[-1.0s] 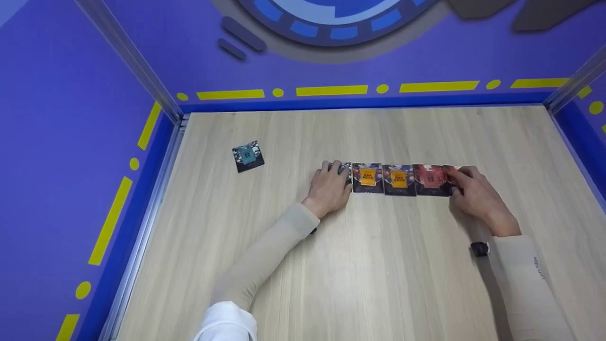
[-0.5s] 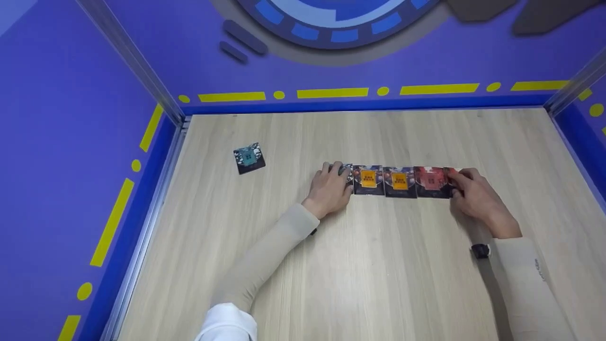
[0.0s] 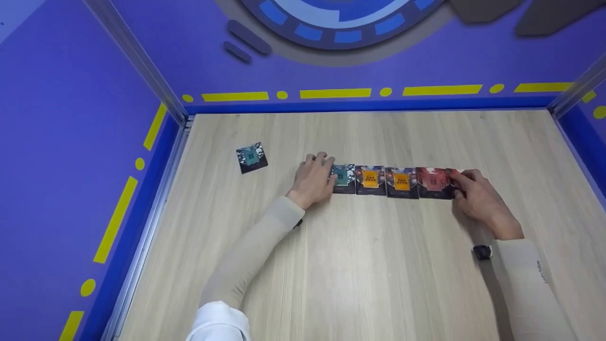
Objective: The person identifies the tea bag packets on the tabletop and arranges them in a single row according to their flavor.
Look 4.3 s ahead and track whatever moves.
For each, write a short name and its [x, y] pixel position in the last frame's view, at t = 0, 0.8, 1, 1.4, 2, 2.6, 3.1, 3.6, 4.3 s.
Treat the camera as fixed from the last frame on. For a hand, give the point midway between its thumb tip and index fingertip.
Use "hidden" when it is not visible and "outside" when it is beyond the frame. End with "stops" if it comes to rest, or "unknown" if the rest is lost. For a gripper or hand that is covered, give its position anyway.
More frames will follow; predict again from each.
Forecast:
teal and black tea bag packet: [252, 158] [252, 158] [252, 158] [251, 158] [252, 157] [254, 157] [258, 158] [264, 160] [275, 164]
left hand: [338, 170] [285, 150] [275, 150] [267, 154] [265, 156] [266, 157] [271, 158] [278, 160] [289, 163]

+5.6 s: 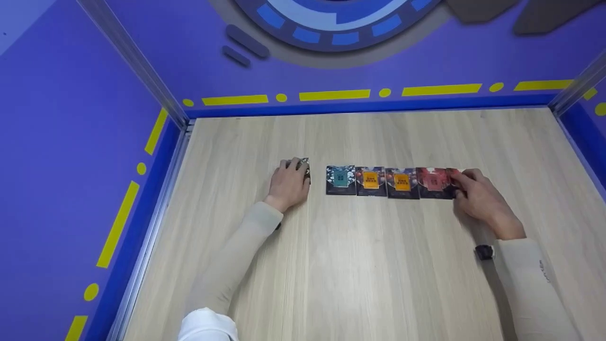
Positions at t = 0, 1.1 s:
teal and black tea bag packet: [295, 171] [308, 178]
left hand: [311, 173] [324, 179]

